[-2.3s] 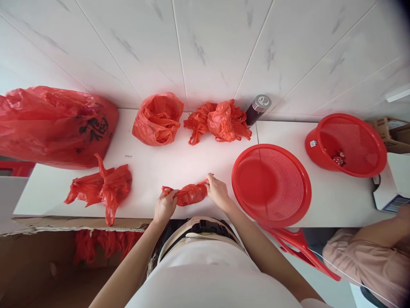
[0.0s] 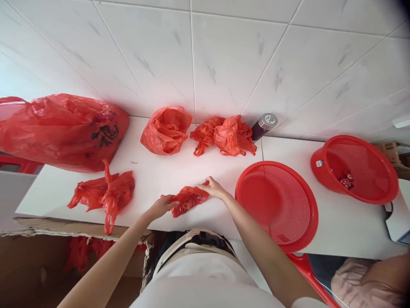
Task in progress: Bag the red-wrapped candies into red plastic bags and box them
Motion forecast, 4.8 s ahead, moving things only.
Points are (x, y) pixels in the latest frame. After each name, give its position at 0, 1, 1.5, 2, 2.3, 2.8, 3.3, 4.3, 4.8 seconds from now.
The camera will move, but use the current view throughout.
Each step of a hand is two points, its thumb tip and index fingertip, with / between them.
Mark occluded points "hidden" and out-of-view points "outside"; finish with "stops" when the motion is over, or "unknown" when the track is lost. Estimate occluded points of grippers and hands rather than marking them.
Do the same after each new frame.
small red plastic bag of candies: (189, 200) (189, 207) (130, 201) stops
small red plastic bag of candies: (90, 193) (90, 193) (90, 193) (90, 193) (90, 193) (92, 192) (83, 188) (180, 207) (185, 204)
small knotted red plastic bag: (119, 190) (119, 190) (119, 190) (116, 191) (110, 195) stops
left hand: (178, 200)/(178, 200) (185, 200)/(185, 200) (115, 197)/(116, 193) (123, 203)/(117, 199) (120, 201)/(108, 195) (84, 191)/(78, 194) (71, 193)/(73, 193) (181, 196)/(181, 203) (185, 206)/(183, 207)
right hand: (199, 188)/(203, 185) (205, 180)/(210, 178) (211, 213)/(212, 215) (212, 211)/(213, 214) (211, 213)/(212, 216) (210, 213)/(213, 216) (206, 205)/(209, 207) (193, 197)/(191, 206) (195, 208)/(193, 196)

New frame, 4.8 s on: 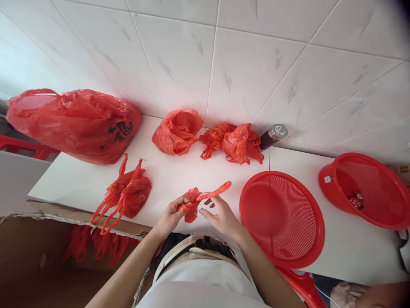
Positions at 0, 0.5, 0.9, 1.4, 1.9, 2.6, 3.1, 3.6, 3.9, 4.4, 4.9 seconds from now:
small red plastic bag of candies: (136, 196) (136, 196) (136, 196) (136, 196) (136, 196) (138, 187) (137, 194) stops
small red plastic bag of candies: (192, 204) (198, 207) (191, 212) (187, 223) (82, 185) (105, 191) stops
thin red plastic bag: (238, 143) (238, 143) (238, 143) (238, 143) (238, 143) (238, 143) (239, 142) (201, 189) (210, 185) (217, 200) (231, 199)
left hand: (192, 206)/(190, 207) (191, 207)/(198, 204) (177, 206)/(181, 211) (181, 220)/(182, 221) (85, 184)/(81, 181) (149, 183)/(145, 173) (189, 196)/(189, 188) (204, 196)/(203, 193) (206, 193)/(212, 193) (197, 200)/(197, 200) (221, 221)/(216, 200)
right hand: (202, 209)/(200, 197) (206, 200)/(199, 207) (205, 203)/(200, 206) (196, 205)/(192, 212) (200, 208)/(200, 214) (211, 201)/(209, 205) (237, 160)/(236, 155) (208, 212)/(201, 197) (235, 203)/(231, 191) (257, 205)/(255, 203) (231, 208)/(230, 197)

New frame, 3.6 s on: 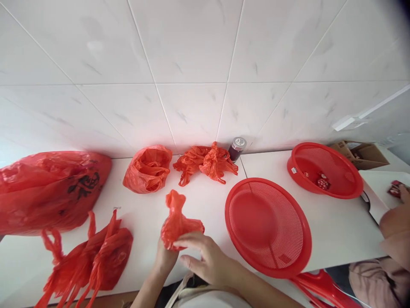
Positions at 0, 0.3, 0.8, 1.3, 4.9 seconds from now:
thin red plastic bag: (179, 225) (189, 218) (200, 231) (213, 226) (215, 229)
left hand: (184, 231)/(184, 227) (183, 228)/(191, 225) (176, 240)/(178, 238) (203, 256)/(195, 233) unknown
right hand: (183, 253)/(173, 239) (212, 230)/(206, 218) (232, 224)/(231, 222) (208, 238)/(205, 226) (331, 213)/(338, 210)

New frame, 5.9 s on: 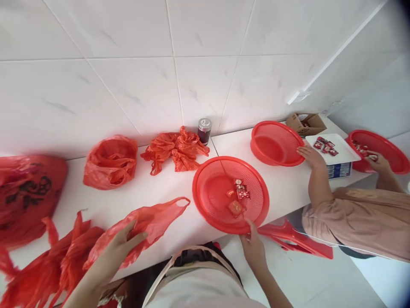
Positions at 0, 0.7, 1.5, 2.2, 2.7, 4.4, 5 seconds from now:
thin red plastic bag: (183, 207) (172, 219) (178, 214) (174, 213) (162, 213) (150, 229) (150, 224)
handful of red-wrapped candies: (239, 198) (234, 198) (232, 190) (174, 214) hidden (150, 224) (147, 220)
right hand: (241, 233)/(243, 221) (233, 206)/(228, 185) (227, 196)/(230, 190) (177, 221)/(174, 212) (167, 219)/(151, 212) (162, 206)/(170, 191) (154, 203)/(157, 211)

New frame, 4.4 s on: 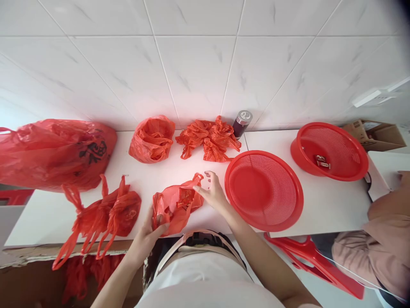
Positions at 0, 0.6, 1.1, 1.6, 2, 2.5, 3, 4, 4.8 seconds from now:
thin red plastic bag: (177, 206) (176, 201) (188, 195) (187, 204) (188, 205) (193, 204) (188, 218) (188, 202) (186, 223)
left hand: (170, 221)/(159, 197) (161, 222)/(157, 210) (160, 216)/(161, 216) (152, 217)/(153, 222) (154, 215)/(159, 222) (201, 220)/(197, 212) (187, 202)/(195, 209) (173, 220)/(181, 218) (178, 214)/(186, 210)
right hand: (194, 189)/(202, 176) (188, 184)/(190, 192) (207, 179)/(206, 182) (223, 187)/(220, 181) (226, 191)/(223, 189) (194, 213)/(193, 214) (204, 216)/(198, 215) unknown

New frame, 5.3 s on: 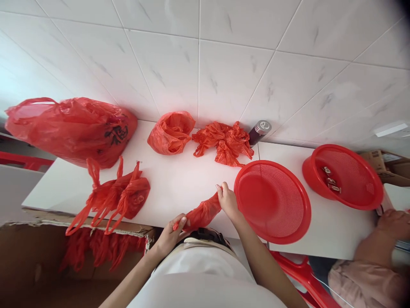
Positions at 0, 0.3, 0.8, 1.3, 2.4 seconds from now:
thin red plastic bag: (202, 214) (201, 207) (170, 204) (146, 208) (141, 192)
left hand: (186, 215)/(189, 227) (180, 225)/(178, 239) (151, 212)/(158, 218) (105, 200)/(101, 213) (160, 201)/(156, 197)
right hand: (217, 186)/(219, 189) (217, 182)/(217, 184) (180, 180)/(180, 181) (197, 198)/(196, 200) (214, 208)/(212, 209)

